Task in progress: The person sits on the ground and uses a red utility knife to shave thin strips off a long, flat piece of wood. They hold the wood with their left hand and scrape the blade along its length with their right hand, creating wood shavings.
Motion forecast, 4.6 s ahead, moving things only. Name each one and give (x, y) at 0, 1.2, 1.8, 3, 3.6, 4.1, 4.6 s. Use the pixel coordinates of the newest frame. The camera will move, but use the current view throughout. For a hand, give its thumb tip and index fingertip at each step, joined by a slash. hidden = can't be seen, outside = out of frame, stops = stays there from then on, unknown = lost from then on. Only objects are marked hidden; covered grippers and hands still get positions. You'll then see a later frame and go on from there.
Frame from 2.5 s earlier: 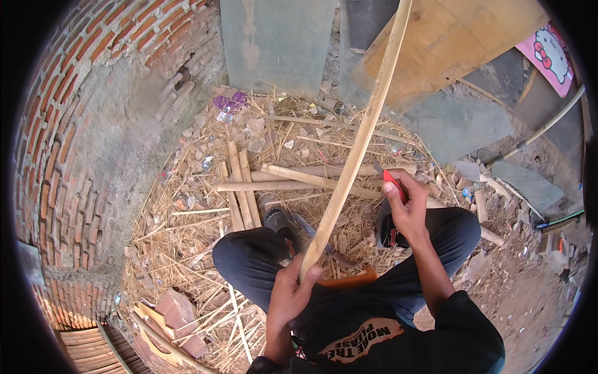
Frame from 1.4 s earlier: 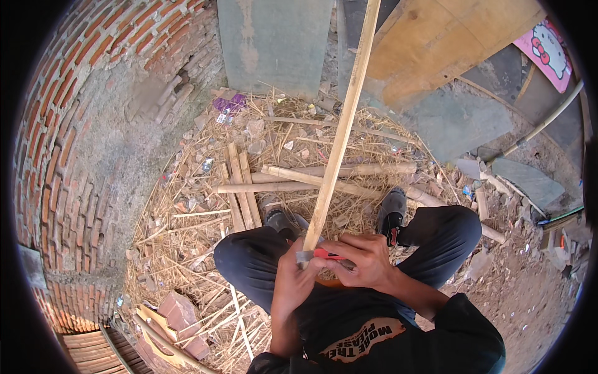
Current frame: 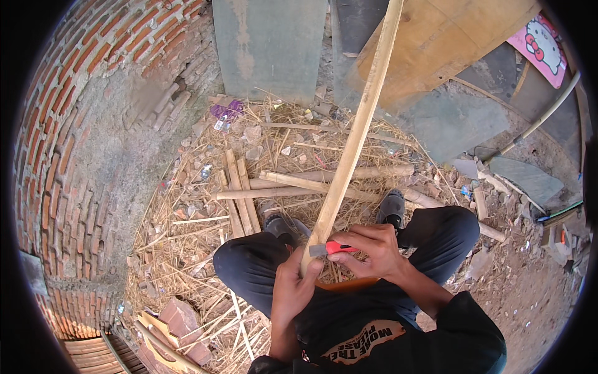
long flat bamboo strip: (349, 161) (344, 153) (342, 157) (336, 182) (338, 196) (332, 204) (332, 193)
red utility knife: (335, 248) (349, 242) (334, 242) (369, 158) (393, 91) (393, 75) (400, 51)
left hand: (322, 258)/(318, 252) (311, 258)/(318, 269) (320, 256)/(308, 261) (314, 274)/(298, 276) (305, 299)/(290, 307) (294, 311)/(282, 314) (291, 318)/(271, 306)
right hand: (333, 258)/(334, 240) (343, 252)/(347, 233) (331, 251)/(335, 236) (360, 164)/(364, 154) (387, 91)/(392, 89) (390, 75)/(394, 73) (394, 53)/(395, 45)

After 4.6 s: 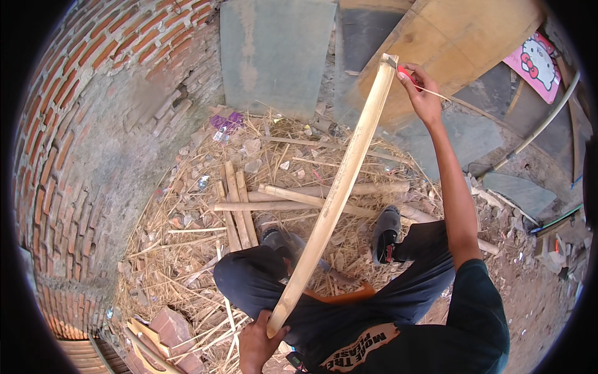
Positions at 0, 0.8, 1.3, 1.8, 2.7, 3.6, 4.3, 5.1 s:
long flat bamboo strip: (334, 208) (347, 207) (303, 243) (279, 175) (351, 172) (351, 173) (347, 168) (403, 197)
red utility knife: (405, 72) (428, 62) (430, 104) (390, 126) (346, 249) (378, 210) (335, 262) (433, 178)
left hand: (292, 329)/(271, 318) (292, 340)/(294, 322) (263, 340)/(262, 329) (270, 304)/(266, 297) (332, 259)/(321, 250) (336, 269)/(317, 266) (344, 269)/(317, 259) (345, 301)/(326, 291)
right hand: (399, 74)/(400, 66) (420, 62)/(421, 58) (423, 104)/(426, 107) (392, 133)/(394, 136) (343, 259)/(346, 240) (370, 208)/(377, 196) (336, 269)/(337, 252) (417, 163)/(417, 159)

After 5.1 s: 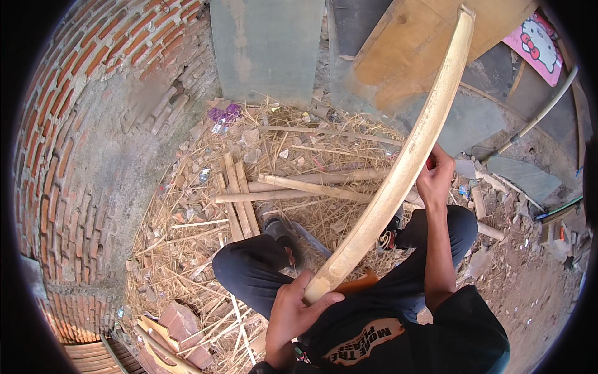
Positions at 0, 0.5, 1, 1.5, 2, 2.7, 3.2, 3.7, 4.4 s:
long flat bamboo strip: (399, 182) (335, 156) (344, 154) (382, 172) (350, 161) (352, 158) (347, 170) (338, 179) (313, 200)
red utility knife: (431, 162) (343, 244) (326, 253) (407, 174) (340, 249) (341, 247) (366, 204) (375, 166) (417, 106)
left hand: (340, 291)/(321, 281) (329, 257)/(304, 252) (333, 254)/(308, 251) (338, 277)/(318, 272) (336, 257)/(313, 255) (333, 254)/(312, 255) (326, 264)/(308, 269) (315, 279)/(298, 279) (296, 291)/(285, 292)
right hand: (413, 147)/(414, 142) (339, 251)/(343, 235) (324, 258)/(326, 246) (395, 171)/(397, 166) (337, 258)/(340, 242) (339, 253)/(343, 238) (360, 211)/(366, 195) (365, 172)/(370, 158) (417, 103)/(409, 110)

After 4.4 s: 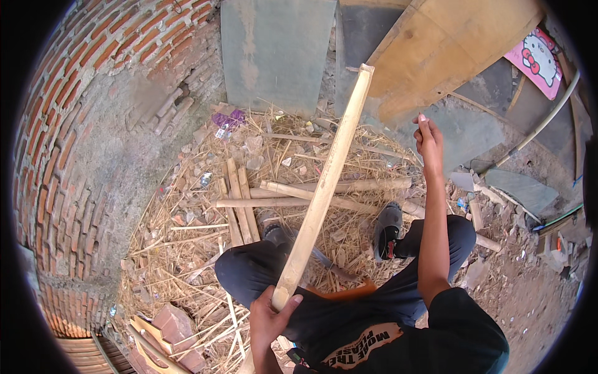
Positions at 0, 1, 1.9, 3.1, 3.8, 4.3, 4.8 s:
long flat bamboo strip: (319, 208) (353, 167) (351, 167) (354, 169) (355, 177) (361, 195) (352, 219)
red utility knife: (421, 120) (345, 255) (337, 258) (347, 254) (359, 228) (404, 147) (408, 105)
left hand: (299, 296)/(287, 297) (340, 263)/(336, 253) (346, 260)/(331, 253) (338, 265)/(330, 250) (337, 260)/(322, 255) (331, 286)/(318, 284) (316, 307)/(305, 312)
right hand: (422, 116)/(413, 123) (343, 267)/(346, 246) (339, 264)/(339, 250) (342, 264)/(346, 246) (354, 236)/(359, 220) (396, 145)/(398, 141) (404, 103)/(405, 103)

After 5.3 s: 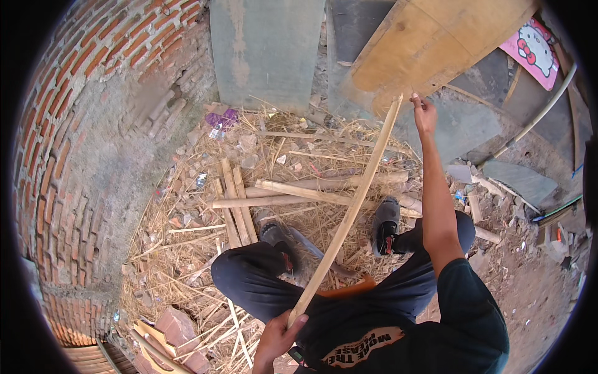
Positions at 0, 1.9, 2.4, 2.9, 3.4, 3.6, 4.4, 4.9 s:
long flat bamboo strip: (349, 217) (350, 169) (359, 185) (340, 197) (336, 207) (342, 212) (322, 189) (333, 173)
red utility knife: (417, 98) (337, 256) (380, 191) (385, 131) (389, 84) (412, 81) (359, 202) (328, 254)
left hand: (304, 316)/(298, 320) (332, 260)/(323, 255) (331, 278)/(322, 276) (315, 290)/(306, 293) (304, 308)/(296, 315) (302, 318)/(294, 325) (314, 264)/(297, 265) (321, 258)/(305, 258)
right hand: (410, 98)/(411, 101) (336, 265)/(337, 249) (373, 194)/(377, 184) (375, 131)/(377, 127) (382, 86)/(386, 85) (407, 80)/(409, 82) (352, 205)/(352, 199) (326, 262)/(327, 248)

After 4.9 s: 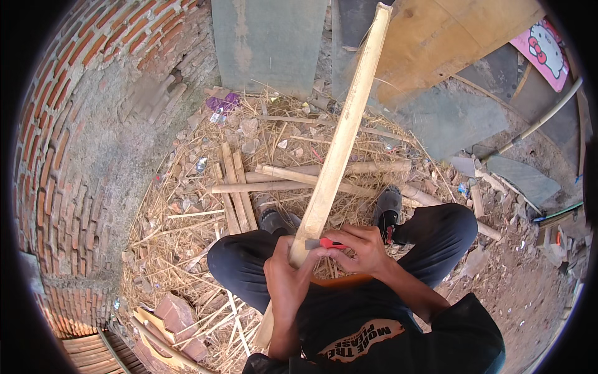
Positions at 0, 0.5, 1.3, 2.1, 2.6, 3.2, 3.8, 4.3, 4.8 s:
long flat bamboo strip: (336, 159) (341, 157) (344, 172) (341, 205) (314, 206) (317, 159) (324, 158) (332, 171) (327, 184)
red utility knife: (328, 243) (331, 244) (358, 212) (401, 105) (435, 105) (330, 230) (323, 239) (355, 184) (363, 135)
left hand: (321, 248)/(304, 246) (323, 250)/(307, 251) (319, 262)/(305, 266) (309, 295)/(294, 300) (294, 298)/(282, 303) (310, 250)/(294, 244) (313, 246)/(299, 243) (314, 259)/(301, 260) (309, 278)/(296, 278)
right hand: (326, 251)/(327, 237) (331, 252)/(331, 237) (352, 215)/(356, 201) (396, 104)/(398, 103) (433, 100)/(425, 106) (326, 240)/(328, 224) (322, 248)/(324, 232) (346, 193)/(350, 180) (361, 137)/(365, 131)

